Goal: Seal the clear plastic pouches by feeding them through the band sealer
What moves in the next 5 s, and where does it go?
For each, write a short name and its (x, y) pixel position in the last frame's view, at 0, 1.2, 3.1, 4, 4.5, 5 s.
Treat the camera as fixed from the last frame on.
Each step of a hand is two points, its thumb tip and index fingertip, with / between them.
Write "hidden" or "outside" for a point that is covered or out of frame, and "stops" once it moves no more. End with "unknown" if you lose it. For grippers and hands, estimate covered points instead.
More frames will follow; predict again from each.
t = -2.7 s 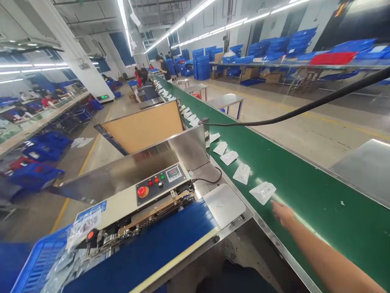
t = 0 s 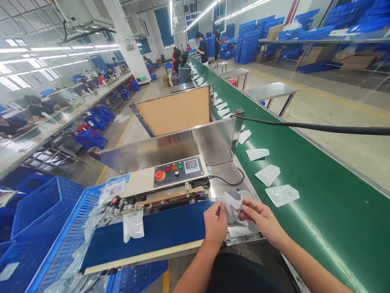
clear plastic pouch: (233, 207) (168, 211) hidden hidden hidden hidden
clear plastic pouch: (282, 195) (293, 205) (165, 217) (165, 217) hidden hidden
clear plastic pouch: (268, 174) (268, 174) (302, 216) (223, 208) (193, 210) (162, 217)
clear plastic pouch: (257, 154) (257, 154) (257, 154) (257, 154) (257, 154) (250, 174)
left hand: (225, 202)/(231, 212) (178, 218)/(179, 216) (181, 220)/(183, 217) (216, 198)/(218, 210) (183, 205)/(185, 206) (171, 224)/(173, 221)
right hand: (239, 204)/(238, 209) (297, 199)/(302, 207) (306, 202)/(307, 208) (229, 196)/(236, 206) (222, 187)/(224, 196) unknown

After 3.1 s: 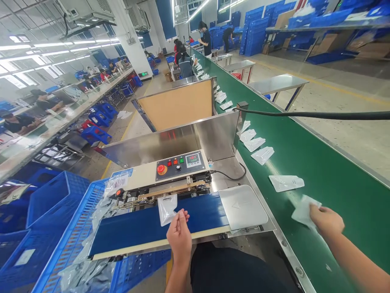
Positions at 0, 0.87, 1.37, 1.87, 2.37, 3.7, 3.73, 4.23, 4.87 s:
clear plastic pouch: (305, 211) (224, 201) (195, 203) (164, 209) (164, 209) hidden hidden hidden hidden
clear plastic pouch: (286, 182) (286, 182) (286, 182) (266, 190) (244, 199) (171, 207) (168, 207) (140, 214) (140, 214)
clear plastic pouch: (263, 155) (263, 155) (263, 155) (263, 155) (263, 155) (293, 208) (291, 207) (240, 191) (224, 198)
left hand: (182, 212)/(184, 209) (217, 191)/(219, 203) (185, 198)/(187, 199) (172, 215)/(175, 213) (229, 196)/(236, 199) (174, 218)/(177, 216) (176, 218)/(179, 215) (237, 197)/(241, 194) (216, 192)/(214, 207)
right hand: (310, 197)/(310, 203) (230, 190)/(237, 199) (223, 181)/(225, 190) unknown

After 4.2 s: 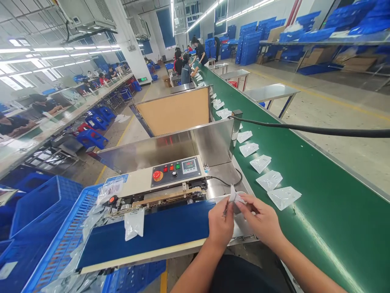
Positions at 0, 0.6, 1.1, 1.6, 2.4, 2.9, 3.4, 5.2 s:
clear plastic pouch: (235, 199) (220, 206) (191, 210) (160, 216) (160, 216) (160, 216) hidden hidden
clear plastic pouch: (284, 197) (284, 197) (284, 197) (249, 204) (219, 210) (193, 211) (162, 217) hidden
clear plastic pouch: (269, 180) (269, 180) (269, 180) (269, 180) (269, 180) (269, 180) (306, 229) (164, 218)
clear plastic pouch: (261, 164) (261, 164) (261, 164) (261, 164) (261, 164) (261, 164) (261, 164) (319, 246)
left hand: (233, 204)/(237, 202) (212, 199)/(211, 215) (182, 206)/(184, 209) (188, 217)/(191, 215) (213, 202)/(217, 209) (185, 202)/(188, 204) (174, 219)/(178, 217) (173, 216)/(175, 214)
right hand: (240, 201)/(238, 196) (231, 197)/(232, 203) (224, 188)/(225, 194) unknown

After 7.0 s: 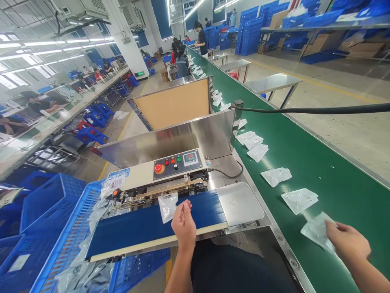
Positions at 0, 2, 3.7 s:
clear plastic pouch: (300, 200) (324, 214) (170, 205)
clear plastic pouch: (276, 176) (276, 176) (326, 247)
left hand: (186, 204)/(189, 202) (199, 201)/(200, 199) (181, 212)/(180, 206)

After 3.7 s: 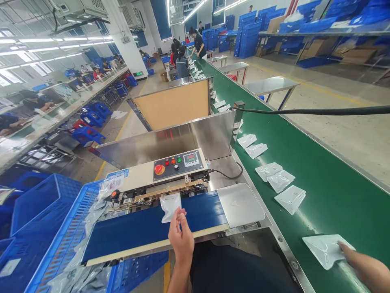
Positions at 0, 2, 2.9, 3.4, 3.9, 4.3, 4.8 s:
clear plastic pouch: (326, 248) (163, 210) (163, 210) hidden hidden hidden hidden
clear plastic pouch: (290, 199) (320, 213) (213, 196) (182, 203) stops
clear plastic pouch: (281, 181) (281, 181) (281, 181) (316, 236) (330, 257) (282, 203) (248, 211)
clear plastic pouch: (269, 171) (269, 171) (269, 171) (269, 171) (312, 236) (257, 191) (225, 198)
left hand: (181, 214)/(180, 208) (188, 201)/(190, 200) (207, 189)/(210, 200) (166, 210)/(163, 206) (179, 201)/(179, 198) (232, 204)/(228, 195) (220, 194)/(222, 207)
right hand: (334, 229)/(336, 238) (323, 215)/(326, 221) (217, 184)/(224, 192) unknown

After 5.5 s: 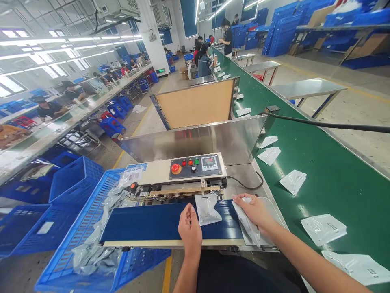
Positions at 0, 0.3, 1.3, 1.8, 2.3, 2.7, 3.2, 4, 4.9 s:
clear plastic pouch: (249, 224) (238, 213) (207, 208) (177, 204) (177, 204) (177, 204) hidden hidden hidden
clear plastic pouch: (360, 269) (360, 269) (360, 269) outside (365, 274) (308, 262) (277, 234) (239, 224) (231, 210)
clear plastic pouch: (324, 229) (324, 229) (324, 229) (324, 229) (387, 249) (273, 226) (239, 209) (187, 211) (187, 211)
left hand: (198, 207)/(196, 205) (236, 214)/(235, 205) (197, 199)/(199, 201) (185, 205)/(182, 200) (219, 214)/(216, 210) (251, 213)/(253, 208) (229, 197)/(230, 203) (237, 218)/(240, 215) (223, 195)/(223, 206)
right hand: (231, 194)/(234, 202) (245, 192)/(234, 192) (227, 201)/(229, 209) outside (354, 238)/(356, 245) (260, 215)/(257, 216) (245, 196)/(252, 202) (237, 199)/(235, 189) (233, 196)/(239, 202)

